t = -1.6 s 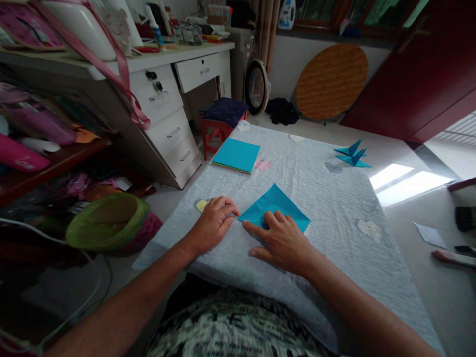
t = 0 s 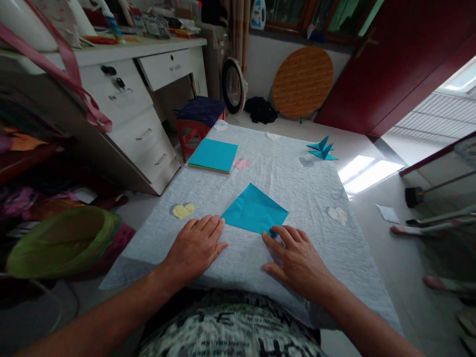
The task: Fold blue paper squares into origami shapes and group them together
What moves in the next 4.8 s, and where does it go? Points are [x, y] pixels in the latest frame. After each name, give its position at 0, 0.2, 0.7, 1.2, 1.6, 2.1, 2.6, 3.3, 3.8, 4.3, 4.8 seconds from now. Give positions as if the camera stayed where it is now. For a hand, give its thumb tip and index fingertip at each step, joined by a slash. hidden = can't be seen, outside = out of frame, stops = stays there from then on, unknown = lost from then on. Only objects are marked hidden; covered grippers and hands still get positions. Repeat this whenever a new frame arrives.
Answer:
blue origami paper square: [255, 210] [255, 211] [255, 210] [259, 206] [261, 204] [262, 203] [260, 196] [259, 192] [255, 197] [254, 204] [258, 213]
left hand: [224, 239]/[225, 224] [224, 239]/[223, 224] [234, 231]/[236, 210] [235, 214]/[238, 221] [234, 224]/[239, 230] [234, 218]/[241, 220] [242, 226]/[252, 225] [237, 212]/[238, 191] [239, 211]/[240, 194] [234, 212]/[239, 196] [237, 215]/[243, 203]
right hand: [263, 264]/[262, 236] [272, 267]/[271, 239] [273, 232]/[277, 220] [291, 227]/[289, 211] [290, 212]/[294, 194] [292, 208]/[290, 198] [287, 209]/[284, 199] [283, 211]/[284, 216] [285, 209]/[275, 223] [283, 210]/[276, 215] [285, 211]/[279, 214]

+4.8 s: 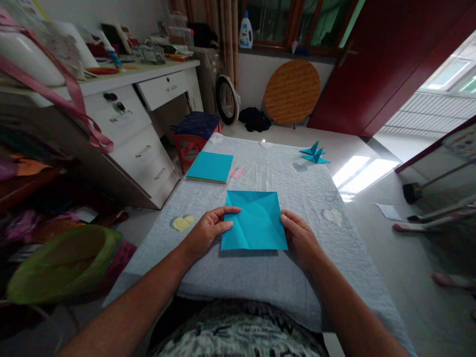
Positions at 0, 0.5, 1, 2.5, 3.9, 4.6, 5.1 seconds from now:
blue origami paper square: [254, 220] [252, 212] [252, 211] [241, 223] [248, 217] [252, 220] [251, 225]
left hand: [233, 223]/[239, 211] [236, 224]/[239, 213] [234, 222]/[222, 188] [226, 218]/[232, 207] [231, 228]/[237, 229] [235, 224]/[240, 207] [235, 238]/[240, 238]
right hand: [279, 216]/[274, 219] [279, 217]/[275, 218] [277, 222]/[274, 217] [264, 238]/[250, 222] [268, 233]/[262, 234] [275, 228]/[273, 219] [270, 237]/[266, 241]

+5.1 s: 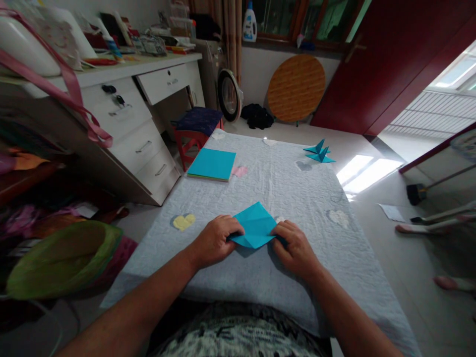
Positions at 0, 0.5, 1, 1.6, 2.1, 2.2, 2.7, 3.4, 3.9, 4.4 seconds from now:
left hand: [238, 238]/[243, 239] [234, 222]/[246, 217] [234, 220]/[246, 216] [233, 221]/[245, 214] [235, 221]/[244, 217] [237, 220]/[245, 217] [251, 237]/[253, 224] [217, 254]/[225, 229] [240, 254]/[242, 233] [225, 249]/[226, 232]
right hand: [274, 238]/[270, 243] [274, 230]/[269, 229] [274, 228]/[267, 229] [275, 226]/[267, 225] [274, 226]/[267, 225] [274, 226]/[267, 225] [271, 229]/[267, 230] [257, 247]/[251, 234] [241, 258]/[241, 230] [266, 266]/[266, 239]

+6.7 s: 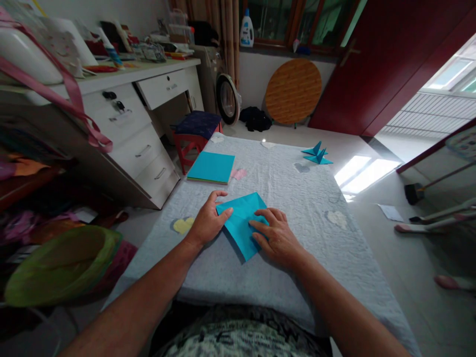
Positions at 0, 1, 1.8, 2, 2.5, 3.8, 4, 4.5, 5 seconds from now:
blue origami paper square: [243, 223] [249, 220] [254, 215] [254, 214] [255, 220] [255, 225] [255, 224] [257, 229] [259, 231]
left hand: [232, 210]/[227, 196] [237, 216]/[234, 210] [238, 217]/[237, 204] [236, 213]/[236, 208] [242, 223]/[244, 204] [248, 225]/[252, 226] [248, 224]/[252, 227] [257, 229]/[261, 227] [261, 228]/[260, 230]
right hand: [252, 234]/[247, 225] [275, 228]/[273, 215] [276, 217]/[272, 212] [277, 216]/[270, 215] [273, 218]/[271, 221] [265, 227]/[259, 228] [263, 228]/[258, 231] [261, 230]/[254, 231] [266, 229]/[261, 224]

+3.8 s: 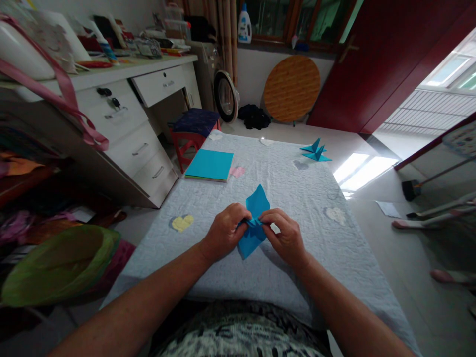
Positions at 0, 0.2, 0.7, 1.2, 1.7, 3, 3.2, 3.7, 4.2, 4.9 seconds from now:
blue origami paper square: [254, 222] [254, 220] [257, 225] [258, 228] [252, 220] [254, 215] stops
left hand: [247, 222]/[252, 223] [247, 221]/[252, 224] [256, 226]/[260, 224] [260, 224]/[259, 227] [256, 212]/[246, 214] [254, 265]/[257, 228] [253, 275]/[259, 235] [252, 274]/[258, 237] [250, 272]/[256, 234] [242, 227]/[235, 210]
right hand: [264, 223]/[258, 225] [262, 224]/[257, 228] [260, 226]/[254, 227] [266, 225]/[260, 220] [275, 223]/[266, 215] [258, 220]/[264, 201] [258, 221]/[265, 202] [265, 211]/[272, 193] [258, 224]/[249, 226] [259, 219]/[261, 205]

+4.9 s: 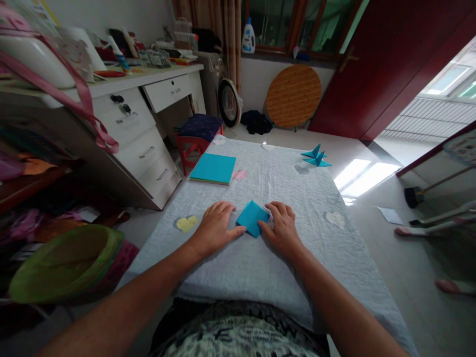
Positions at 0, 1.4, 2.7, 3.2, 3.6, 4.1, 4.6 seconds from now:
blue origami paper square: [252, 218] [260, 203] [258, 203] [258, 203] [260, 202] [260, 208] [260, 207]
left hand: [243, 229]/[237, 212] [256, 213]/[254, 194] [254, 213]/[250, 194] [257, 213]/[247, 189] [251, 211]/[253, 195] [257, 218]/[260, 220] [254, 218]/[261, 218]
right hand: [260, 221]/[262, 208] [276, 211]/[277, 207] [275, 214]/[273, 211] stops

